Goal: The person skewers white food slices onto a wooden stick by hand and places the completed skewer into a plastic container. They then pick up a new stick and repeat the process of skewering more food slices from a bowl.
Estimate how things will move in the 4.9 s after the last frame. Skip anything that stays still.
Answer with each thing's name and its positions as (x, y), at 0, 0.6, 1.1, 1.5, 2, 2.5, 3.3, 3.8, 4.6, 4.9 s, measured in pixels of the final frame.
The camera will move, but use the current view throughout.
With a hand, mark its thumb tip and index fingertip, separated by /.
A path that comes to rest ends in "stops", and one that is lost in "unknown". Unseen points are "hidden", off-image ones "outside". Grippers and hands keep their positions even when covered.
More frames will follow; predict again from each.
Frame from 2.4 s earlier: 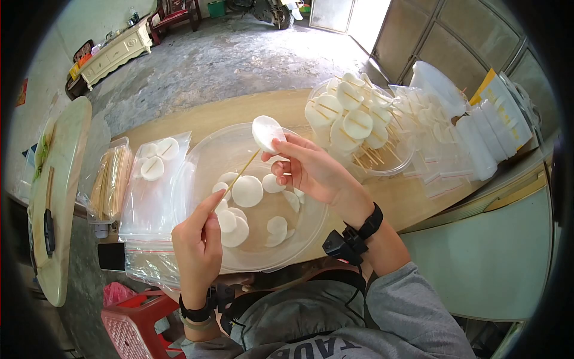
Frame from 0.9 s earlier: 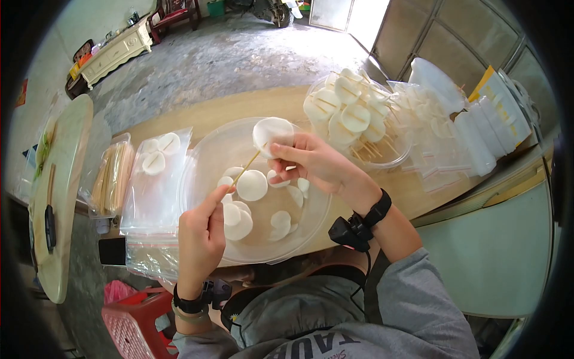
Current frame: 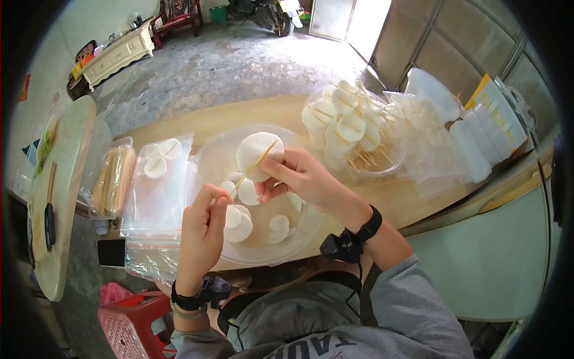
wooden skewer: (252, 168) (252, 175) (252, 185) (255, 179) (261, 181) (264, 184) (269, 168) (198, 146) (226, 149) (228, 157)
white radish slice: (260, 155) (264, 157) (264, 164) (266, 161) (271, 162) (273, 168) (254, 186) (201, 165) (221, 173) (219, 174)
white radish slice: (250, 192) (250, 192) (250, 192) (250, 192) (250, 192) (250, 192) (250, 192) (250, 192) (255, 156) (257, 141)
left hand: (226, 198)/(227, 200) (225, 214)/(224, 213) (228, 218)/(228, 225) (234, 213)/(231, 220) (240, 217)/(238, 224) (242, 219)/(239, 226) (245, 209)/(241, 213) (190, 186)/(199, 194) (203, 192)/(209, 197) (203, 195)/(208, 197)
right hand: (265, 158)/(257, 179) (271, 160)/(256, 174) (270, 167)/(260, 167) (284, 151)/(276, 154) (288, 149)/(294, 154) (285, 164)/(293, 162) (271, 174)/(281, 173) (278, 176)/(271, 161) (264, 197)/(259, 185) (261, 144)/(255, 147)

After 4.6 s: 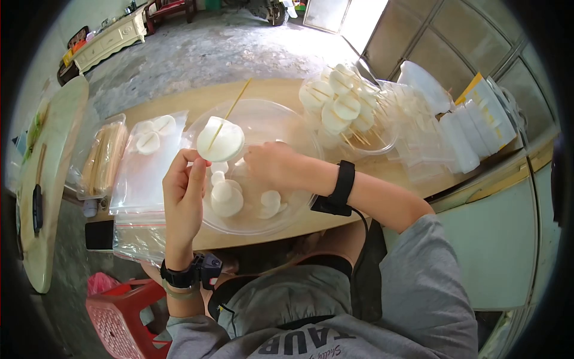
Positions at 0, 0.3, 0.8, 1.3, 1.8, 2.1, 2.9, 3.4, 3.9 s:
wooden skewer: (227, 117) (228, 125) (234, 137) (235, 138) (236, 138) (237, 138) (242, 134) stops
white radish slice: (221, 140) (219, 142) (222, 152) (222, 153) (222, 153) (223, 155) (232, 148) stops
white radish slice: (254, 128) (256, 114) (275, 91) (274, 96) (271, 100) (271, 100) (264, 106) (263, 108) (258, 113)
right hand: (258, 174)/(253, 162) (260, 117)/(253, 121) (283, 93)/(270, 96) (276, 99)/(265, 106) (275, 100)/(263, 108) (276, 100)/(263, 107) (267, 110)/(255, 108) (267, 108)/(258, 110) (263, 116)/(253, 117)

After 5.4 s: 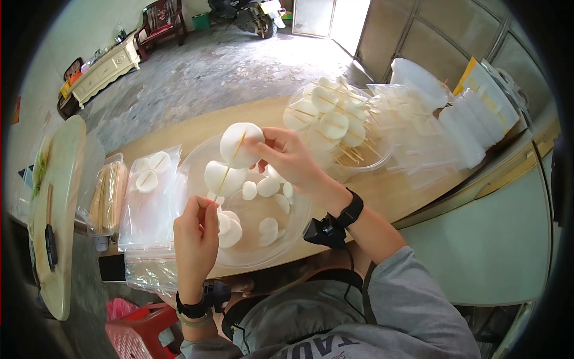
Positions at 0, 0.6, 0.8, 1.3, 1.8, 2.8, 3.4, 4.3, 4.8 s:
wooden skewer: (230, 165) (270, 149) (304, 106) (339, 111) hidden hidden hidden hidden hidden
white radish slice: (224, 178) (251, 172) (321, 125) (352, 106) hidden hidden hidden hidden hidden
white radish slice: (242, 145) (278, 139) (299, 95) (331, 97) hidden hidden hidden hidden hidden
left hand: (212, 204)/(211, 209) (224, 209)/(220, 201) (229, 210)/(223, 202) (234, 212)/(230, 209) (131, 212)/(128, 206) (95, 211)/(95, 212) (182, 181)/(190, 192) (97, 207)/(100, 209) (98, 222)/(95, 222)
right hand: (246, 147)/(238, 146) (274, 163)/(263, 152) (332, 111)/(327, 108) (365, 91)/(370, 83) (257, 225)/(239, 214) (261, 234)/(243, 217) (258, 242)/(226, 238) (237, 238)/(222, 235) (252, 228)/(230, 226)

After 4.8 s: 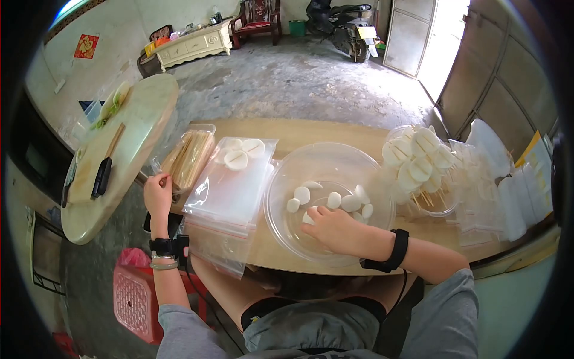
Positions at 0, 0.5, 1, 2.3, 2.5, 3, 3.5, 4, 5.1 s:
wooden skewer: hidden hidden hidden hidden hidden (296, 134) (330, 150) (328, 173) (335, 181)
white radish slice: hidden hidden hidden (333, 209) (339, 185) (351, 162) (357, 165) (356, 156) (372, 151)
white radish slice: hidden hidden hidden hidden hidden hidden (358, 178) (359, 183) (312, 208)
left hand: (168, 177)/(165, 176) (168, 179)/(167, 181) (166, 176)/(164, 178) (159, 173)/(159, 176) (234, 190)/(239, 205) (299, 183)/(300, 188) (315, 199)/(314, 193) (297, 201)/(304, 202) (301, 202)/(307, 198)
right hand: (325, 235)/(306, 227) (332, 231)/(312, 221) (333, 232)/(317, 222) (337, 209)/(334, 202) (343, 185)/(339, 183) (361, 164)/(348, 166) (369, 155)/(353, 158) (358, 163)/(348, 167) (381, 154)/(377, 158)

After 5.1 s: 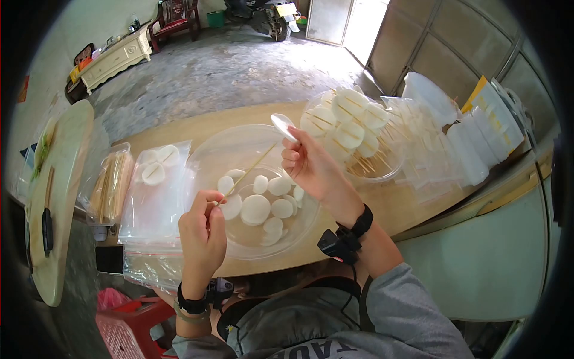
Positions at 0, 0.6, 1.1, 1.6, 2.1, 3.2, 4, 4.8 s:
wooden skewer: (246, 173) (250, 172) (251, 172) (253, 173) (251, 175) (250, 166) (242, 164) (223, 151)
white radish slice: (284, 127) (283, 129) (283, 129) (284, 130) (280, 134) (240, 164) (227, 180) (216, 170)
left hand: (214, 206)/(220, 200) (216, 209)/(221, 201) (216, 209)/(222, 202) (224, 211)/(229, 205) (227, 210)/(226, 208) (227, 208)/(230, 212) (219, 204)/(224, 212) (211, 198)/(216, 203)
right hand: (294, 128)/(291, 135) (291, 129)/(282, 130) (291, 129)/(282, 131) (287, 130)/(279, 134) (278, 139)/(275, 141) (258, 164)/(271, 163) (232, 186)/(246, 179) (270, 221)/(246, 201)

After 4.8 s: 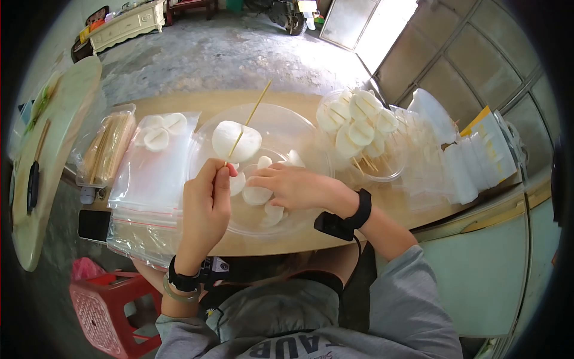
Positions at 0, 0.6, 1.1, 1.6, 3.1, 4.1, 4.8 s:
wooden skewer: (247, 123) (258, 129) (252, 124) (259, 134) (265, 145) (270, 145) (272, 138)
white radish slice: (236, 141) (246, 145) (240, 144) (238, 152) (244, 158) (252, 158) (257, 155)
white radish slice: (257, 192) (253, 203) (255, 172) (290, 110) (308, 102) (303, 104) (292, 109)
left hand: (226, 168)/(229, 175) (234, 171)/(239, 177) (228, 170)/(235, 174) (222, 172)/(228, 181) (227, 177)/(229, 185) (237, 177)/(238, 185) (242, 176)/(244, 182)
right hand: (272, 204)/(251, 180) (270, 207)/(256, 195) (263, 187)/(255, 173) (303, 107)/(286, 105) (318, 106)/(306, 102) (309, 111)/(299, 106) (297, 113)/(286, 115)

